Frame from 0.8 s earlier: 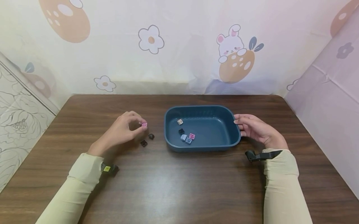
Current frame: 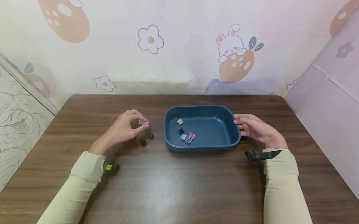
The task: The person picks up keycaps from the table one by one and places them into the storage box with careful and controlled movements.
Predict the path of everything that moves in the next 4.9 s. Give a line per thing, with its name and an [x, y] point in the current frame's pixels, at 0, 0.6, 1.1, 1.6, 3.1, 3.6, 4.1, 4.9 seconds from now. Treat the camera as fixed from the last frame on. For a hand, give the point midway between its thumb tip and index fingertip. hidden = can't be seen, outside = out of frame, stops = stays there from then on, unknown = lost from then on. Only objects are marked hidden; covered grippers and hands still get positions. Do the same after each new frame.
pink keycap: [146, 124] [148, 123] [149, 121] [150, 120] [157, 119] [158, 119] [160, 118] [162, 116]
left hand: [152, 125] [154, 125] [156, 124] [157, 123] [163, 122] [165, 121] [167, 121] [168, 118]

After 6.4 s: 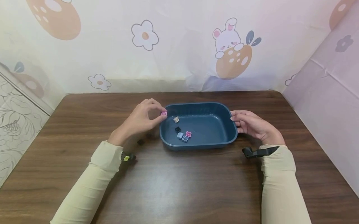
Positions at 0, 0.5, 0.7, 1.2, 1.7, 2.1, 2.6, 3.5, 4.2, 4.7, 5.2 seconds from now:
pink keycap: [164, 114] [170, 113] [170, 113] [172, 114] [174, 114] [172, 124] stops
left hand: [171, 116] [177, 116] [178, 115] [179, 116] [181, 116] [180, 117] [178, 116] [169, 116] [158, 123] [153, 132] [154, 135]

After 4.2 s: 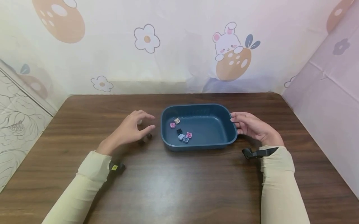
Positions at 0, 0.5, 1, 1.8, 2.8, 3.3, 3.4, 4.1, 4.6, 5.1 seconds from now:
black keycap: [149, 136] [149, 136] [149, 136] [150, 135] [150, 135] [150, 133] [150, 132] [151, 130] stops
left hand: [159, 124] [154, 133] [155, 135] [156, 137] [156, 137] [156, 134] [155, 134] [157, 132] stops

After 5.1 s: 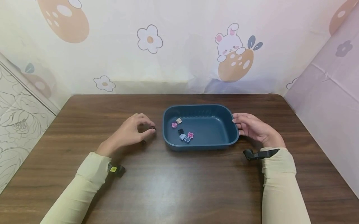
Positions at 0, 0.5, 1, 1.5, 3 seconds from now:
black keycap: [153, 128] [155, 126] [156, 125] [158, 124] [160, 117]
left hand: [159, 130] [161, 128] [162, 127] [164, 126] [166, 119]

